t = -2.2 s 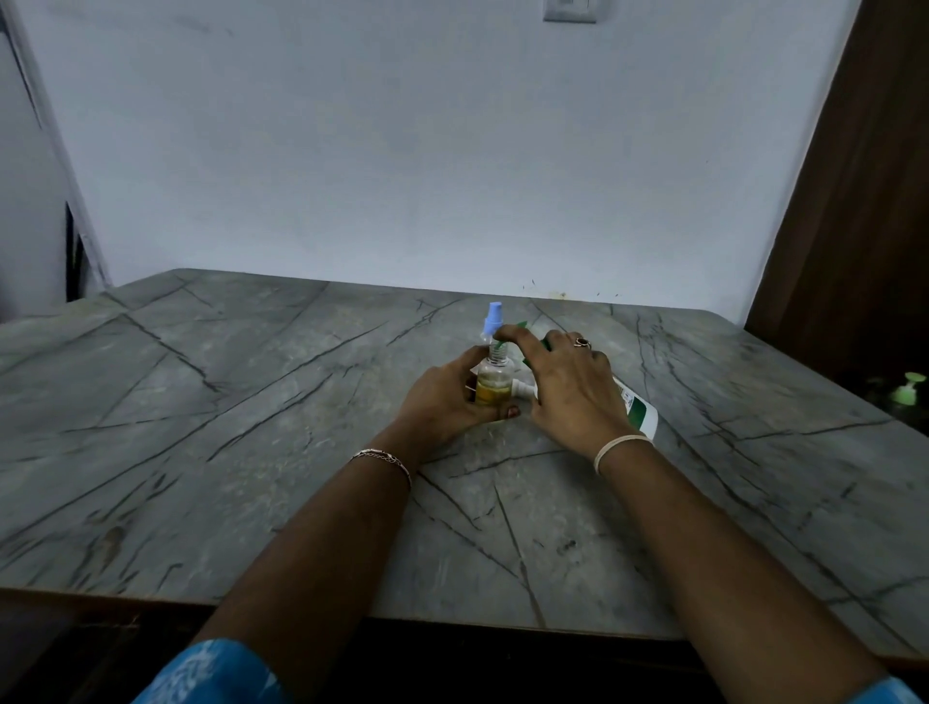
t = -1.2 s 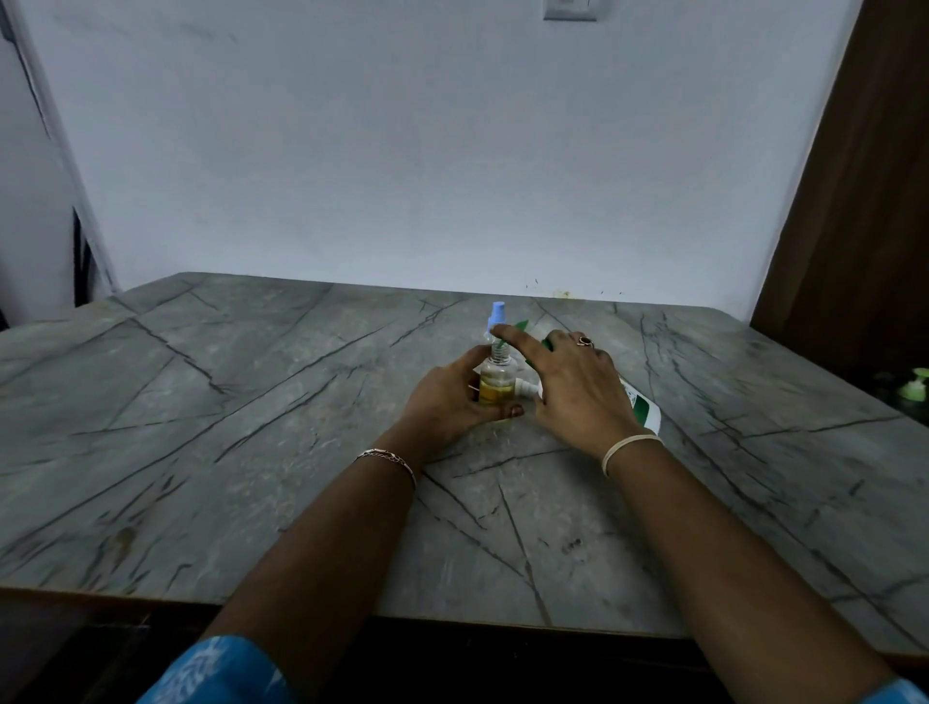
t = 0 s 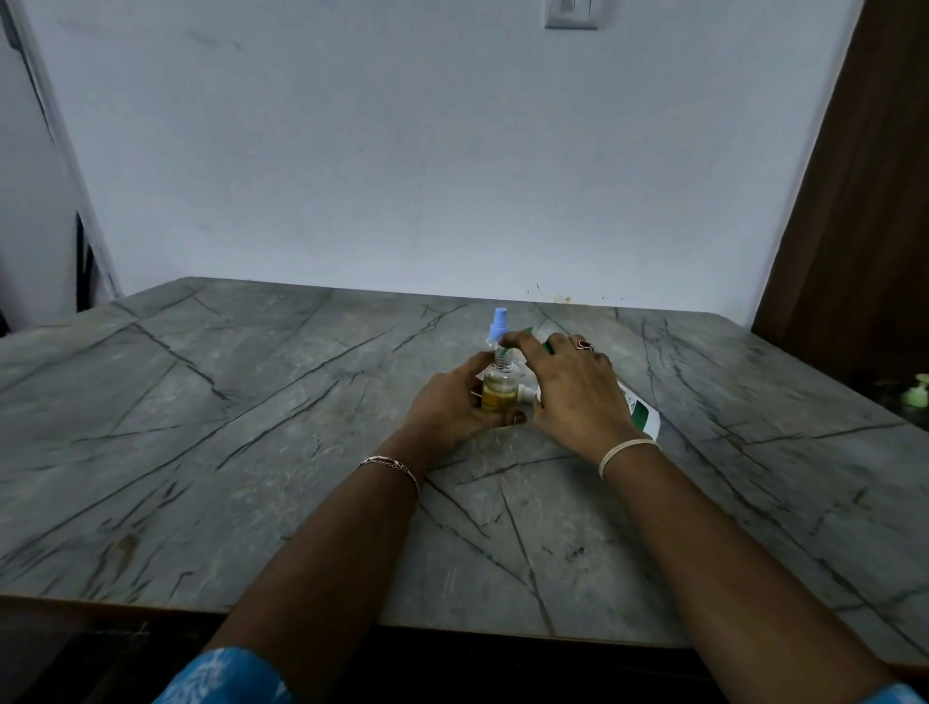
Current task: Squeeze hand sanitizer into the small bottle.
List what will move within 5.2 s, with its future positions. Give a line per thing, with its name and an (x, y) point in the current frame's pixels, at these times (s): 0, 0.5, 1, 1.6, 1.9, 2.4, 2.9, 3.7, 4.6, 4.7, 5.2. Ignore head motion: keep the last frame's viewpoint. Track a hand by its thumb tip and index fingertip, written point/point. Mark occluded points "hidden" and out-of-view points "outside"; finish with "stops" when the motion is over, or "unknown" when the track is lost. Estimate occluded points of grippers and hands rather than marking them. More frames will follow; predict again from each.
right hand: (527, 393)/(509, 324) (524, 405)/(521, 303) (524, 403)/(516, 327) (526, 402)/(514, 330) (531, 403)/(511, 322) (526, 401)/(512, 328) (525, 400)/(513, 331) (527, 399)/(511, 325) stops

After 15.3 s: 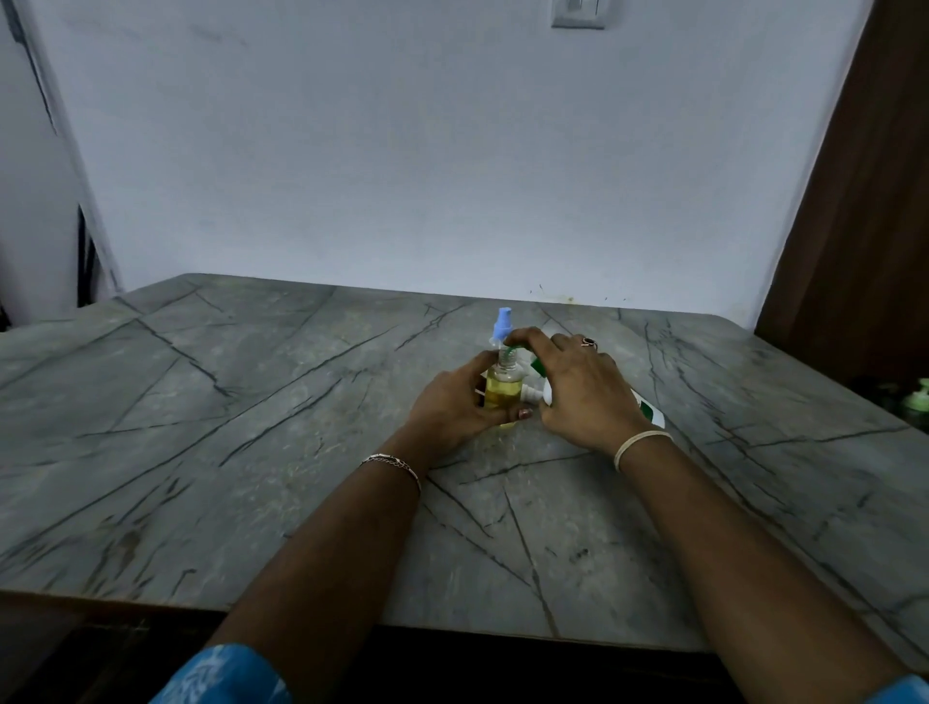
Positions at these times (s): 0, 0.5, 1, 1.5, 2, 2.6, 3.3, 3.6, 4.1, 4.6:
left hand: (532, 409)/(510, 353) (526, 413)/(501, 354) (527, 413)/(506, 378) stops

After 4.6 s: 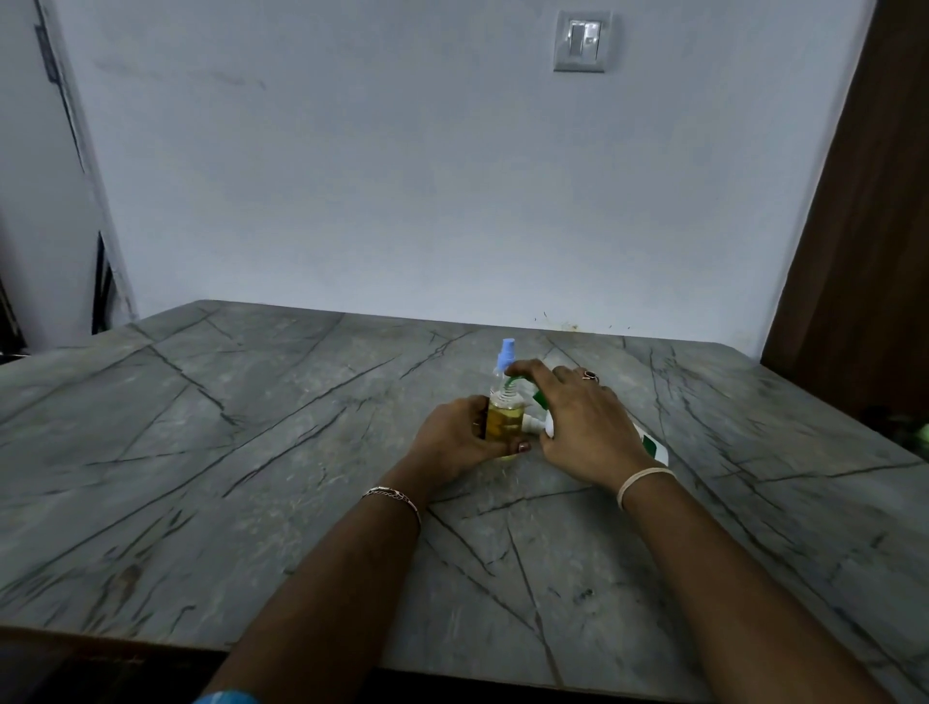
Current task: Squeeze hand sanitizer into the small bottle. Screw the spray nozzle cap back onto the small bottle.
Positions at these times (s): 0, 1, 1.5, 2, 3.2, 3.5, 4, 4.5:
white sanitizer bottle with green pump: (594, 431) (600, 427) (624, 405) (639, 402) (636, 394) stops
small clear bottle with yellow liquid: (504, 420) (505, 417) (505, 418) (505, 418) (477, 410) stops
white spray nozzle cap with tube: (533, 425) (533, 425) (533, 425) (533, 425) (523, 427) (523, 431) (539, 382) (557, 294)
left hand: (528, 444)/(509, 408) (531, 445)/(512, 409) (536, 447)/(515, 416) (531, 450)/(511, 417) (487, 440)/(470, 405) stops
right hand: (533, 427)/(513, 361) (543, 424)/(536, 334) (599, 369)/(620, 331) (608, 364)/(663, 317) (517, 429)/(516, 405) (517, 432)/(518, 413) (532, 385)/(529, 375) (551, 279)/(545, 312)

